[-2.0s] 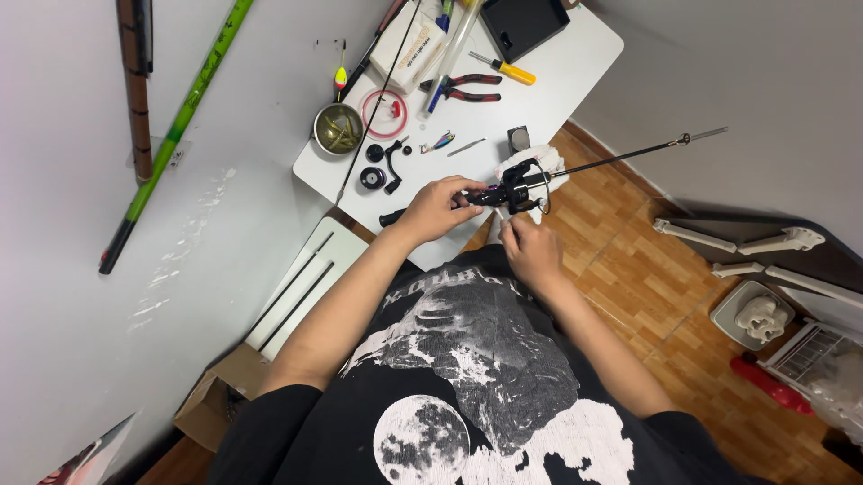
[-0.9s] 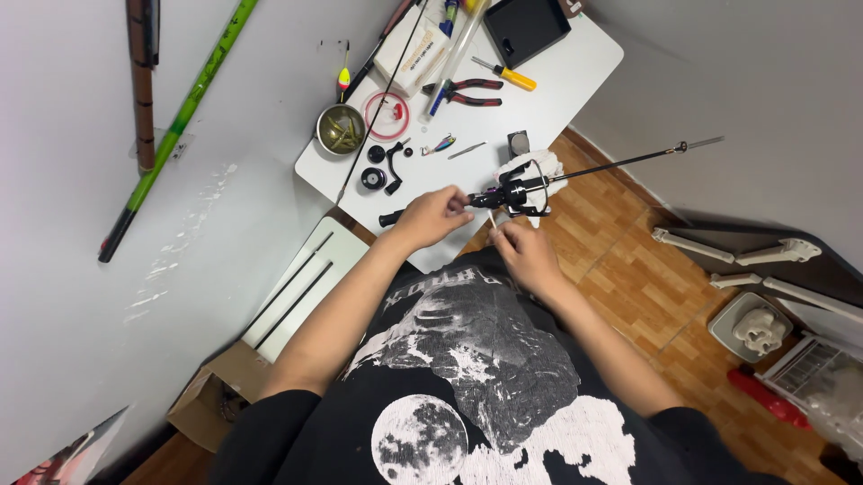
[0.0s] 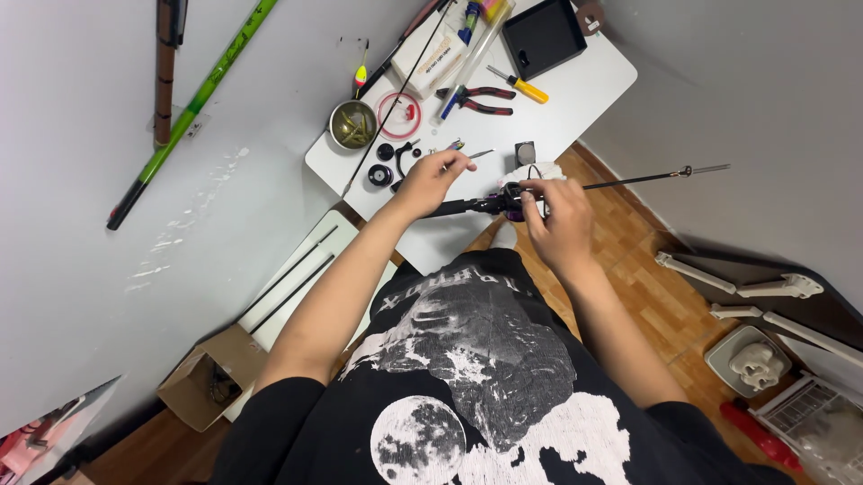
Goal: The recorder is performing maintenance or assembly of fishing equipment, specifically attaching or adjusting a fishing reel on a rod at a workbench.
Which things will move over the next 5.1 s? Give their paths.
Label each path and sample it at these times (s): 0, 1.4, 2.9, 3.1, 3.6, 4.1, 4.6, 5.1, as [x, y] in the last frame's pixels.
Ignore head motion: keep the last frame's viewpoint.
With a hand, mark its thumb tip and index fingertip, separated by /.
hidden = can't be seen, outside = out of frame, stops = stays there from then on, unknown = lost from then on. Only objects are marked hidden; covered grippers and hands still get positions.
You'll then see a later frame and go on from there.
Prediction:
white cotton swab: hidden [488, 169] [491, 172] [489, 173] [479, 159] [461, 201] stops
left hand: [465, 161]/[470, 169] [493, 185]/[497, 171] [493, 175]/[497, 168] [493, 175]/[494, 170] [483, 162]/[483, 159] [465, 204]/[458, 202] stops
right hand: [526, 194]/[525, 186] [510, 203]/[514, 190] [511, 203]/[514, 188] [511, 201]/[514, 187] stops

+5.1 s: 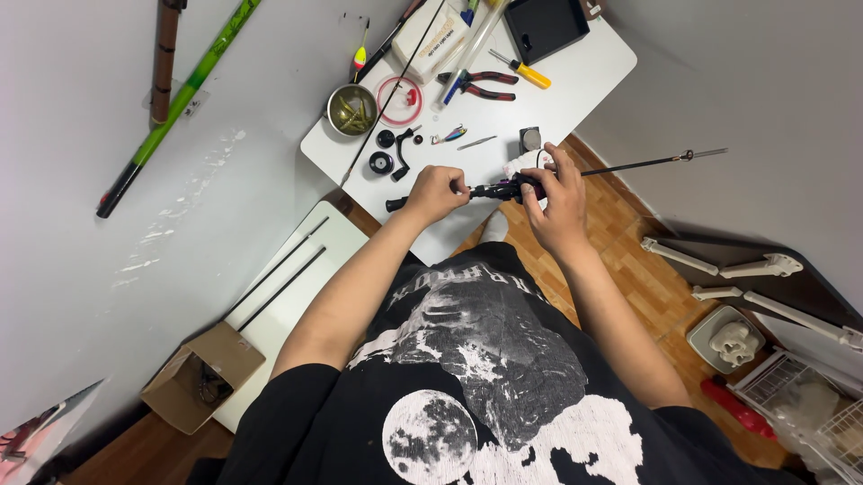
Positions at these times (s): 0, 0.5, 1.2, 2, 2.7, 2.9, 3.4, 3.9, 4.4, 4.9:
left hand: [465, 193]/[461, 191] [467, 194]/[462, 192] [472, 205]/[464, 204] [470, 193]/[463, 190] [470, 193]/[462, 191] [471, 189]/[463, 187] [487, 196]/[480, 188] [485, 193]/[476, 188] [482, 200]/[478, 192] [482, 189]/[484, 176]

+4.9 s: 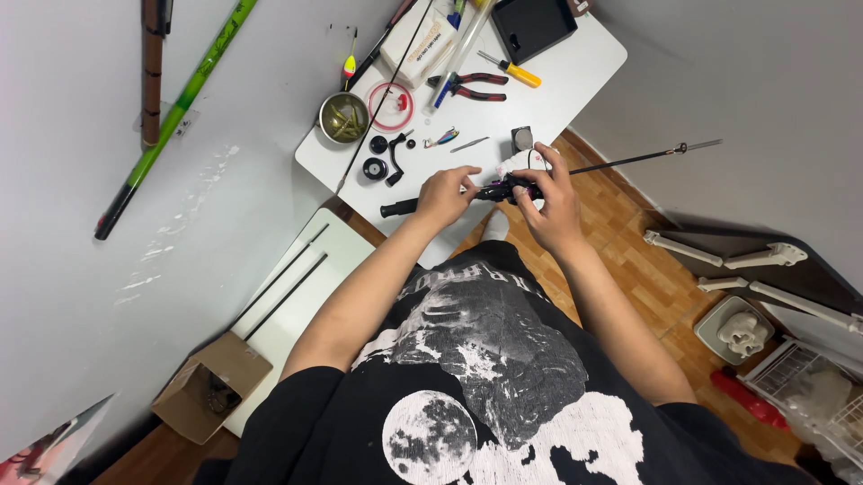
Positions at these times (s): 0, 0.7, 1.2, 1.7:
left hand: [477, 190]/[478, 177] [477, 201]/[477, 198] [477, 196]/[482, 192] [479, 201]/[486, 195]

